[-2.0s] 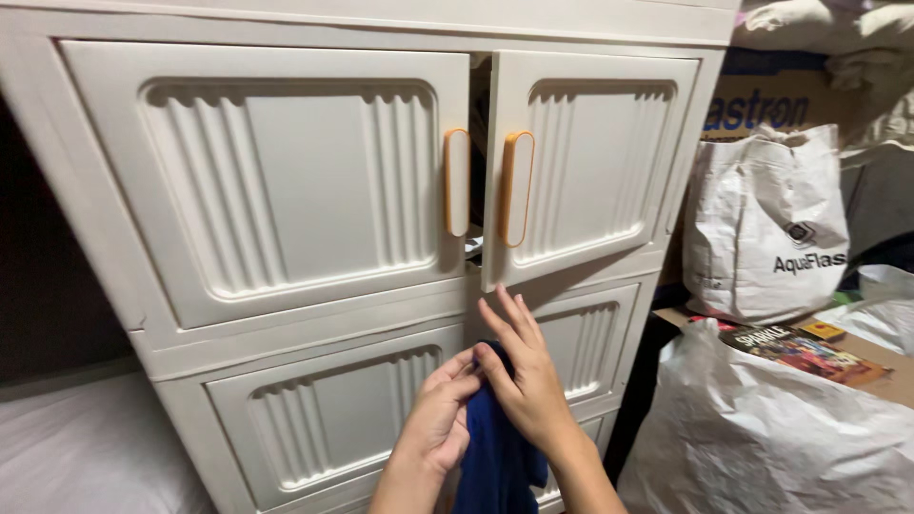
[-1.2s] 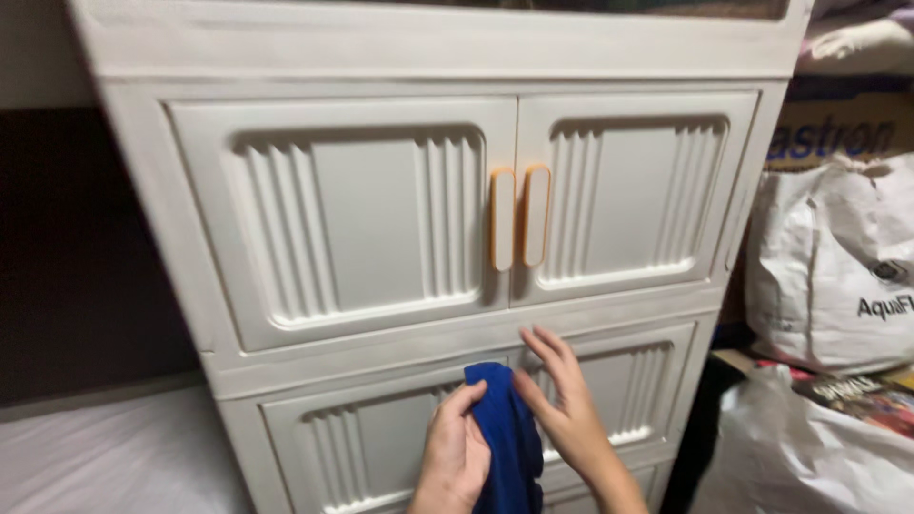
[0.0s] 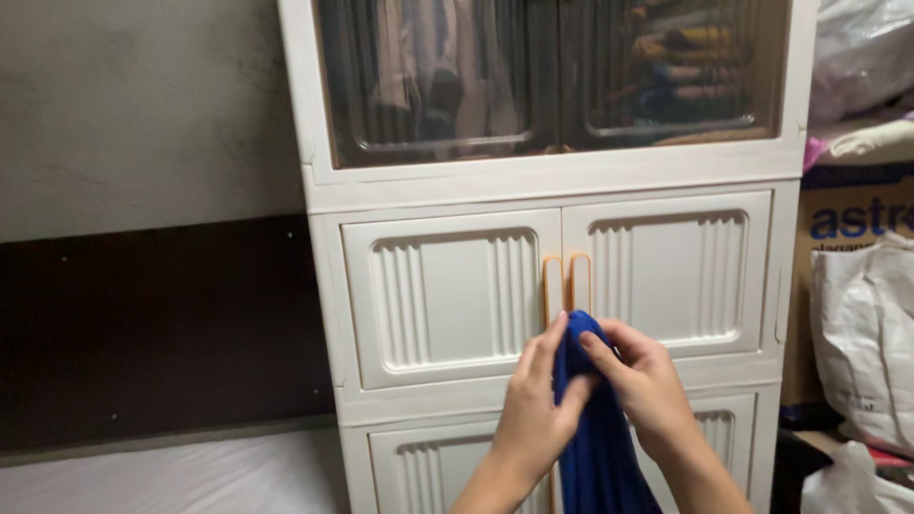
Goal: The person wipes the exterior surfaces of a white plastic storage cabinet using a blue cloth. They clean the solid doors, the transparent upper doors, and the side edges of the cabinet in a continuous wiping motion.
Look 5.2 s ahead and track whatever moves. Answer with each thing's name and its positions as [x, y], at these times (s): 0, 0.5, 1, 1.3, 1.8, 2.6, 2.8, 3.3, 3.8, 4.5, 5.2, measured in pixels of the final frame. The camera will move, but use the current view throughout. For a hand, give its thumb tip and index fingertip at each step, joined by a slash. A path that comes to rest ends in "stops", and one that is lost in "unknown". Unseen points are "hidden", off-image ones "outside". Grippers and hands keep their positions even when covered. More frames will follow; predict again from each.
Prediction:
blue cloth: [597, 428] [445, 367] [421, 340] [505, 323] [562, 297] [724, 304] [723, 308] [724, 333] [726, 398] [716, 430] [712, 338]
left hand: [588, 378]/[563, 313] [416, 225]/[404, 211] [433, 203]/[438, 176] [532, 176]/[541, 150] [656, 163]/[669, 156] [780, 181]/[799, 154] [781, 177]/[798, 149] [794, 202]/[813, 175] [789, 305]/[809, 279] [776, 347]/[794, 317] [745, 204]/[756, 168]
right hand: [587, 342]/[573, 333] [587, 338]/[571, 326] [669, 350]/[651, 336] [701, 358]/[685, 344] [772, 342]/[754, 330] [821, 340]/[802, 326] [823, 342]/[805, 330] [825, 343]/[806, 333] [836, 344]/[814, 335] [871, 346]/[850, 334] [795, 346]/[779, 336]

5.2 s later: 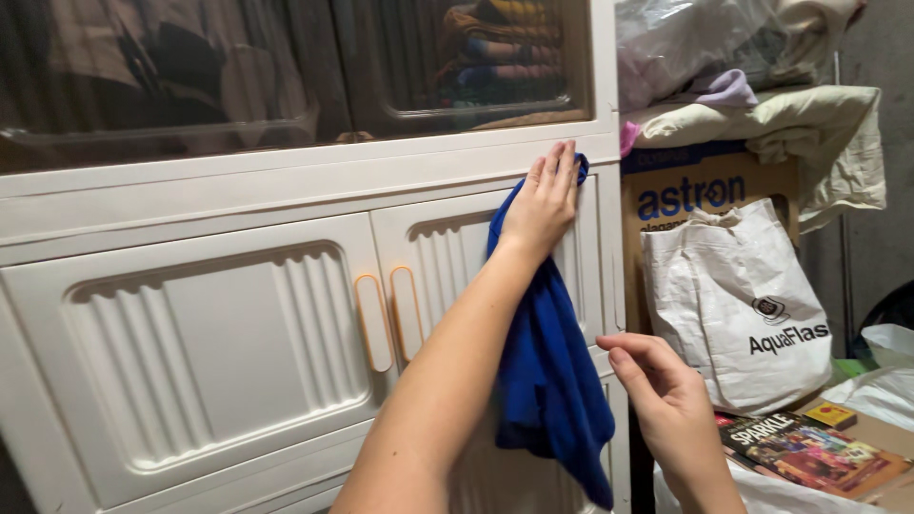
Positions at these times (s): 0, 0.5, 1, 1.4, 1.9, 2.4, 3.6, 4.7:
blue cloth: [550, 343] [492, 345] [433, 353] [383, 369] [373, 324] [181, 256] [117, 509] [82, 483]
left hand: [565, 194]/[571, 156] [492, 175]/[489, 132] [376, 173]/[360, 122] [322, 178]/[294, 129] [226, 181]/[200, 148] outside outside/[6, 500] [12, 491]/outside
right hand: [616, 356]/[602, 344] [579, 376]/[567, 364] [520, 408]/[513, 386] [389, 449]/[434, 353] [424, 306]/[421, 254] [199, 173]/[197, 144] outside/[15, 500] outside/[7, 436]

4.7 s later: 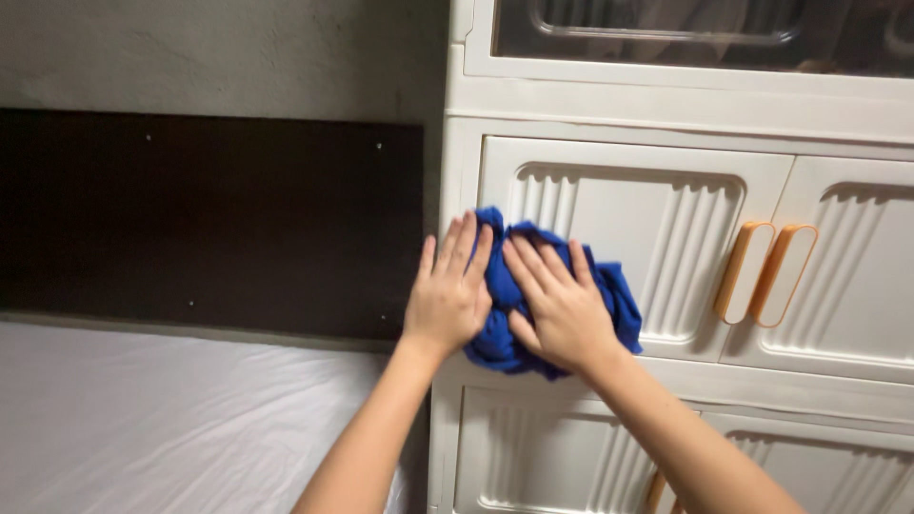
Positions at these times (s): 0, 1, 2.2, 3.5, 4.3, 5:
blue cloth: [540, 300] [546, 260] [569, 269] [594, 339] [602, 334] [596, 227]
left hand: [483, 284]/[486, 226] [505, 235]/[515, 168] [537, 244]/[542, 177] [546, 271]/[547, 210] [562, 252]/[594, 202] [574, 104]/[572, 38]
right hand: [512, 315]/[510, 246] [526, 273]/[530, 197] [555, 275]/[566, 192] [598, 272]/[633, 194] [637, 280]/[675, 210] [584, 86]/[632, 13]

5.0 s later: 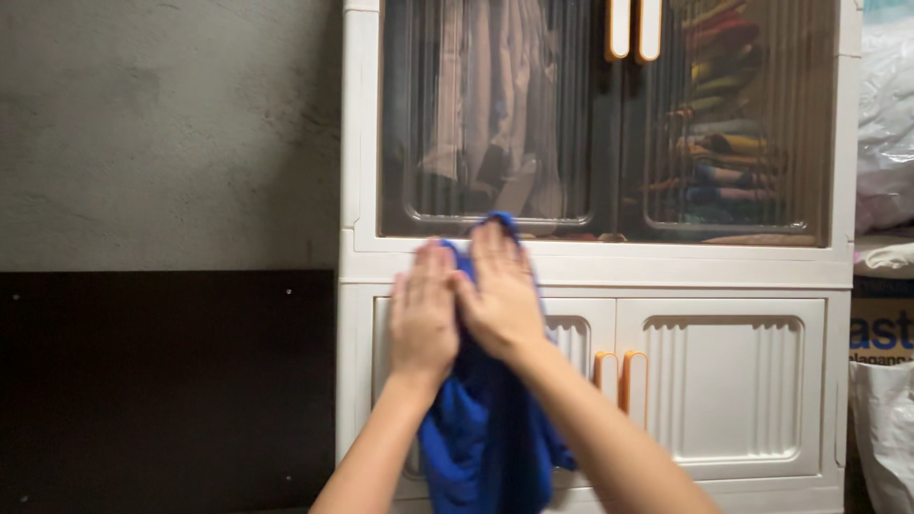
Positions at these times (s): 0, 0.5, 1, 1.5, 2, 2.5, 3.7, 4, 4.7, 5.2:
blue cloth: [483, 385] [491, 378] [563, 356] [620, 340] [701, 363] [748, 375] [636, 386] [523, 392] [423, 398] [409, 334]
left hand: [450, 290]/[441, 246] [463, 294]/[461, 249] [545, 260]/[564, 212] [640, 236]/[652, 199] [723, 234]/[735, 199] [762, 246]/[771, 212] [583, 270]/[585, 229] [485, 276]/[489, 233] [355, 343]/[332, 306] [349, 269]/[322, 233]
right hand: [456, 276]/[483, 228] [477, 273]/[502, 224] [602, 239]/[641, 208] [687, 232]/[731, 211] [782, 237]/[828, 221] [822, 255]/[867, 244] [588, 275]/[609, 225] [512, 283]/[532, 230] [359, 323]/[338, 270] [353, 224]/[354, 163]

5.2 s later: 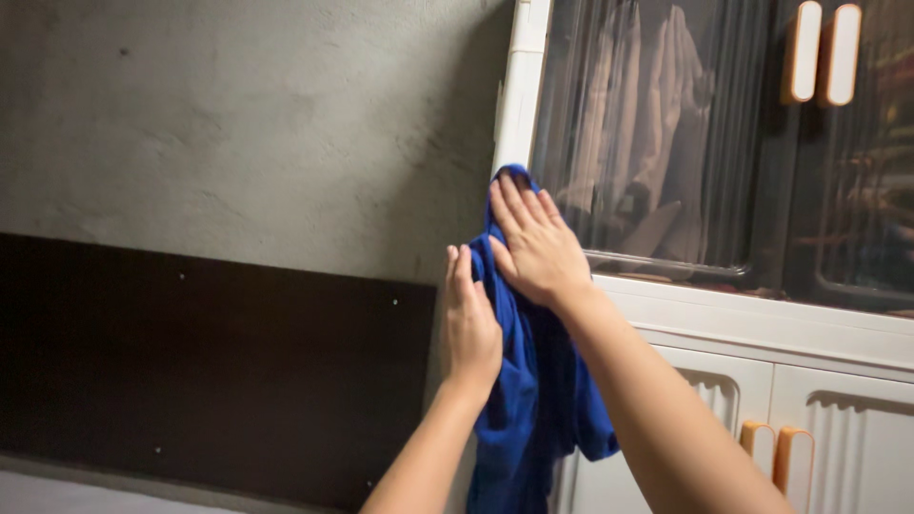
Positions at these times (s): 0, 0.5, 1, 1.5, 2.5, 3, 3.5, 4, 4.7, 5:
blue cloth: [531, 357] [550, 380] [546, 336] [533, 339] [525, 286] [525, 289] [525, 296] [522, 315] [497, 411] [498, 426]
left hand: [481, 282]/[461, 244] [512, 337]/[483, 287] [506, 277]/[474, 235] [495, 297]/[458, 260] [501, 235]/[472, 193] [500, 239]/[472, 191] [498, 249]/[471, 201] [494, 275]/[461, 232] [464, 383]/[436, 331] [466, 398]/[445, 342]
right hand: [489, 240]/[499, 182] [502, 292]/[500, 236] [503, 223]/[511, 165] [473, 254]/[469, 198] [473, 172]/[495, 111] [475, 174]/[496, 112] [476, 186]/[494, 127] [465, 212]/[488, 154] [439, 312]/[452, 254] [452, 324]/[468, 266]

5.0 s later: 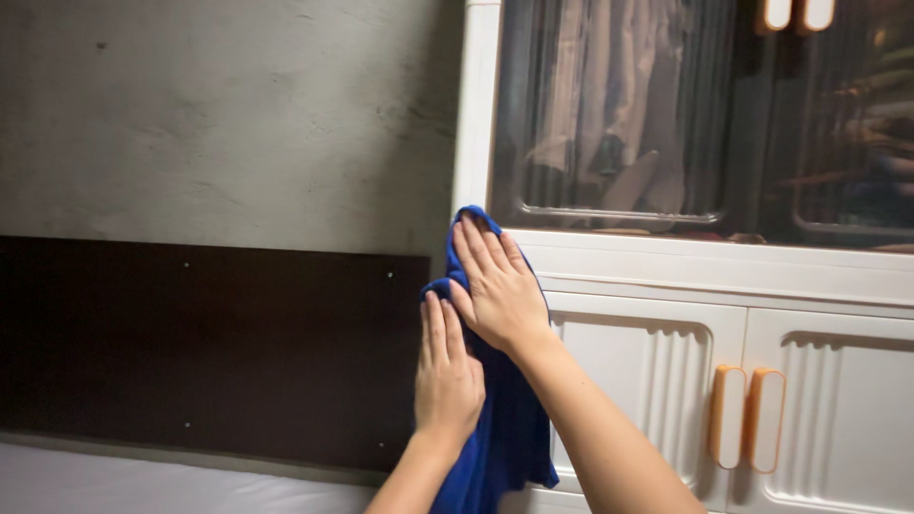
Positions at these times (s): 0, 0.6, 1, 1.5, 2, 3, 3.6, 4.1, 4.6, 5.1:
blue cloth: [500, 378] [535, 377] [565, 381] [618, 384] [668, 374] [785, 366] [850, 376] outside outside outside
left hand: [469, 354]/[443, 302] [523, 334]/[518, 279] [563, 327]/[570, 271] [621, 322]/[642, 264] [703, 308]/[735, 248] [856, 297]/[910, 248] outside outside outside outside
right hand: [449, 284]/[461, 223] [530, 271]/[558, 214] [580, 268]/[620, 212] [649, 262]/[701, 212] [741, 251]/[816, 215] [910, 254]/outside outside outside outside outside

